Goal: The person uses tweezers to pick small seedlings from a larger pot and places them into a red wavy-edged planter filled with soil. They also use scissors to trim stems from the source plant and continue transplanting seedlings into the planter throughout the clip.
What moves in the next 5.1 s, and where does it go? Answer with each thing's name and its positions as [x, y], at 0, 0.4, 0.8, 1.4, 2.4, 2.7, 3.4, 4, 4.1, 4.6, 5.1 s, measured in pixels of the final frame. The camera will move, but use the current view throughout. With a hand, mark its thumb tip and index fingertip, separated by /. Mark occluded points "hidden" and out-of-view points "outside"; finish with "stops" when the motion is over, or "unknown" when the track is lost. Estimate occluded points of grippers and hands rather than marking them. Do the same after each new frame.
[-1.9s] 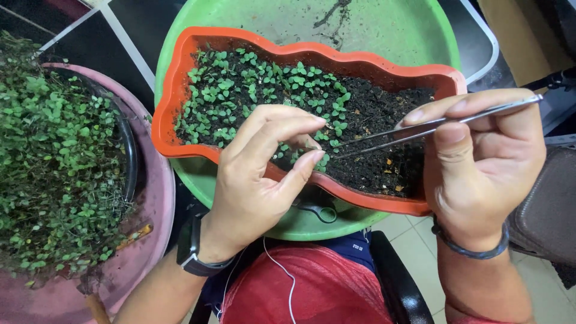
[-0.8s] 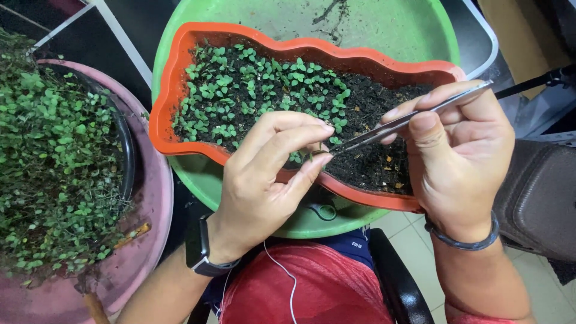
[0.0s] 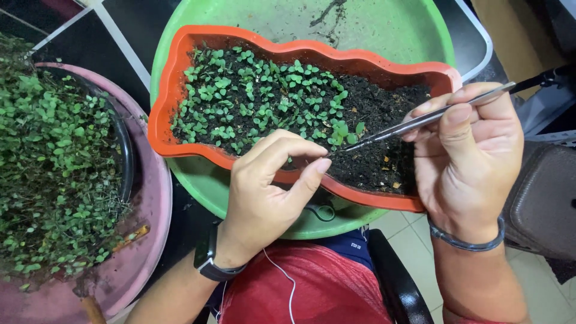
metal tweezers: [425, 120] [426, 120] [448, 137] [452, 137] [425, 141] [426, 144] [460, 137] [417, 143] [404, 144] [400, 146] [440, 151]
seedling cutting with clustered leaves: [343, 137] [355, 153] [348, 148] [344, 145] [356, 149] [356, 154] [377, 140] [347, 146] [338, 142] [330, 141] [342, 144]
left hand: [325, 160]/[323, 157] [321, 153]/[321, 154] [316, 152]/[315, 156] [312, 154]/[312, 161] [318, 170]/[315, 147] [329, 165]/[329, 165] [309, 152]/[307, 156] [256, 236]/[239, 195] [258, 221]/[243, 191] [283, 183]/[276, 172] [336, 153]/[339, 126]
right hand: [456, 107]/[456, 101] [455, 112]/[455, 104] [480, 136]/[492, 130] [484, 135]/[488, 126] [454, 137]/[458, 131] [454, 140]/[459, 133] [483, 133]/[496, 131] [420, 144]/[435, 136] [404, 146]/[414, 139] [400, 148]/[410, 146] [452, 155]/[469, 141]

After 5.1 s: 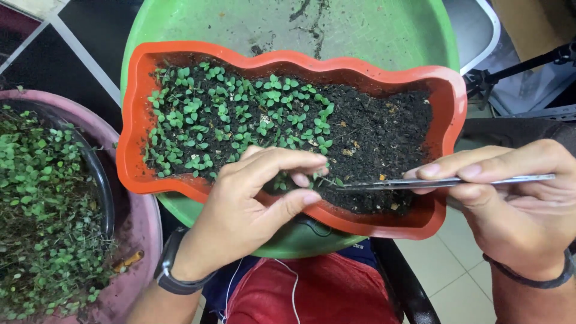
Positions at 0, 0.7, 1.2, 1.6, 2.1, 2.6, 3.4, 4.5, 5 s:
metal tweezers: [441, 183] [450, 174] [442, 180] [429, 172] [381, 178] [359, 176] [371, 170] [383, 167] [427, 122]
seedling cutting with clustered leaves: [328, 180] [337, 180] [341, 189] [331, 181] [319, 179] stops
left hand: [320, 196]/[322, 164] [324, 186]/[331, 175] [331, 198]/[338, 186] [330, 205]/[332, 166] [256, 178]/[255, 164] [245, 171]/[245, 164] [242, 172]/[245, 160] [221, 168]/[229, 155] [220, 230]/[218, 223]
right hand: [456, 188]/[475, 173] [471, 180]/[489, 165] [450, 185]/[470, 170] [432, 172]/[453, 165] [379, 183]/[391, 182] [391, 178]/[382, 182] [381, 175]/[387, 169] [404, 176]/[393, 166] [443, 126]/[444, 115]

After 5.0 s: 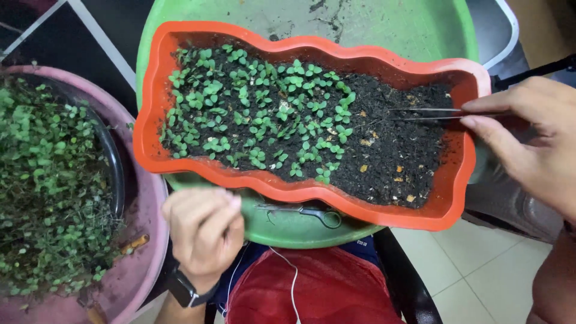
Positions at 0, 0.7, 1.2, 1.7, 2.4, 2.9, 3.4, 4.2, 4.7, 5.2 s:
metal tweezers: [447, 113] hidden hidden hidden hidden hidden hidden hidden [405, 157] [405, 157]
small black-handled scissors: [301, 211] [301, 211] [333, 192] [321, 198] [289, 209] [158, 203] [62, 188] [204, 222] [284, 199] [294, 217]
seedling cutting with long stem: hidden hidden hidden hidden outside outside outside outside outside [223, 197]
left hand: [237, 209]/[236, 202] outside/[73, 314] [19, 261]/[7, 255] [85, 191]/[56, 172] outside outside outside outside outside [231, 206]/[189, 134]
right hand: [463, 118]/[466, 107] [323, 243]/[306, 236] [352, 205]/[340, 177] [338, 217]/[332, 196] [300, 231]/[297, 208] [187, 233]/[169, 201] [96, 212]/[81, 186] [230, 243]/[215, 216] [307, 219]/[299, 198] [419, 194]/[435, 194]

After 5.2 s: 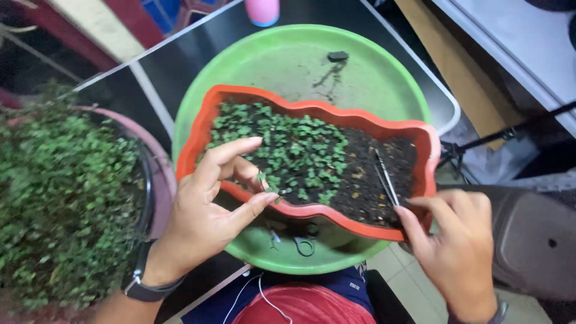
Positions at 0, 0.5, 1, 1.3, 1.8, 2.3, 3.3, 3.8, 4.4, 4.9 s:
metal tweezers: [389, 184] [385, 185] [413, 172] [435, 142] [454, 126] [460, 132] [428, 154] [422, 156] [439, 153] [438, 153]
seedling cutting with long stem: [268, 186] [292, 185] [286, 187] [282, 188] [279, 187] [304, 182] [362, 180] [363, 180] [391, 172] [393, 173]
left hand: [271, 195]/[254, 142] [292, 193]/[286, 152] [286, 197]/[281, 160] [282, 197]/[277, 162] [280, 195]/[273, 163] [306, 187]/[292, 140] [366, 186]/[372, 121] [367, 195]/[377, 132] [366, 192]/[367, 188] [363, 190]/[362, 190]
right hand: [400, 209]/[411, 208] [388, 214]/[415, 221] [428, 181]/[450, 195] [454, 146]/[453, 141] [467, 115]/[468, 118] [471, 127]/[472, 122] [441, 157]/[434, 147] [427, 159]/[421, 152] [457, 149]/[449, 145] [455, 152]/[446, 148]

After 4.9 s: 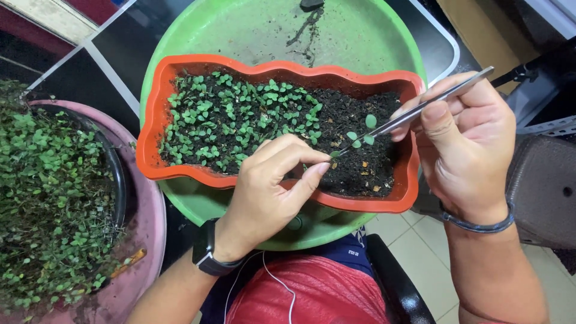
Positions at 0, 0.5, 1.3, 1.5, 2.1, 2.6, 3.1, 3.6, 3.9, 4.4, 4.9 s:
metal tweezers: [416, 111] [423, 143] [413, 162] [420, 163] [418, 161] [416, 160] [388, 166] [360, 159] [345, 157] [340, 160] [344, 154]
seedling cutting with long stem: [359, 140] [349, 159] [353, 187] [359, 188] [363, 188] [363, 188] [333, 188] [322, 182] [315, 179] stops
left hand: [325, 165]/[325, 164] [283, 183]/[280, 168] [312, 183]/[310, 166] [321, 172]/[324, 164] [322, 173]/[323, 173] [319, 174]/[320, 174] [267, 178]/[264, 171] [266, 183]/[265, 181] stops
right hand: [430, 108]/[425, 103] [422, 141]/[431, 136] [427, 161]/[433, 153] [435, 163]/[442, 154] [435, 159]/[439, 150] [431, 158]/[436, 151] [381, 167]/[385, 161] [359, 161]/[357, 157] [353, 157]/[347, 161] [342, 165]/[343, 158] [341, 156]/[345, 158]

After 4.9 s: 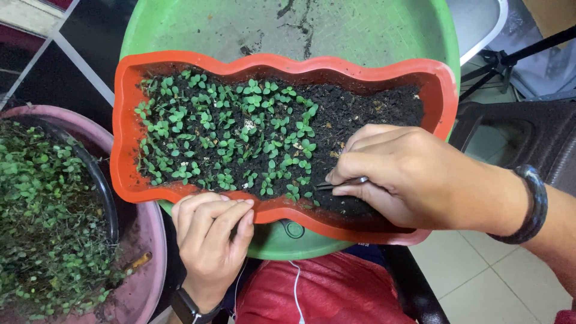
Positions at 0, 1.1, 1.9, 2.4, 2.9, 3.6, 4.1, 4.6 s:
metal tweezers: [340, 184] [326, 181] [337, 175] [330, 184] [333, 173] [348, 166] [364, 174] [356, 158]
right hand: [336, 188]/[342, 188] [320, 182]/[334, 189] [335, 184]/[334, 177] [346, 181]/[339, 190] [331, 168]/[339, 180] [349, 179]/[345, 170] [363, 186]/[356, 174] [356, 172]/[353, 162]

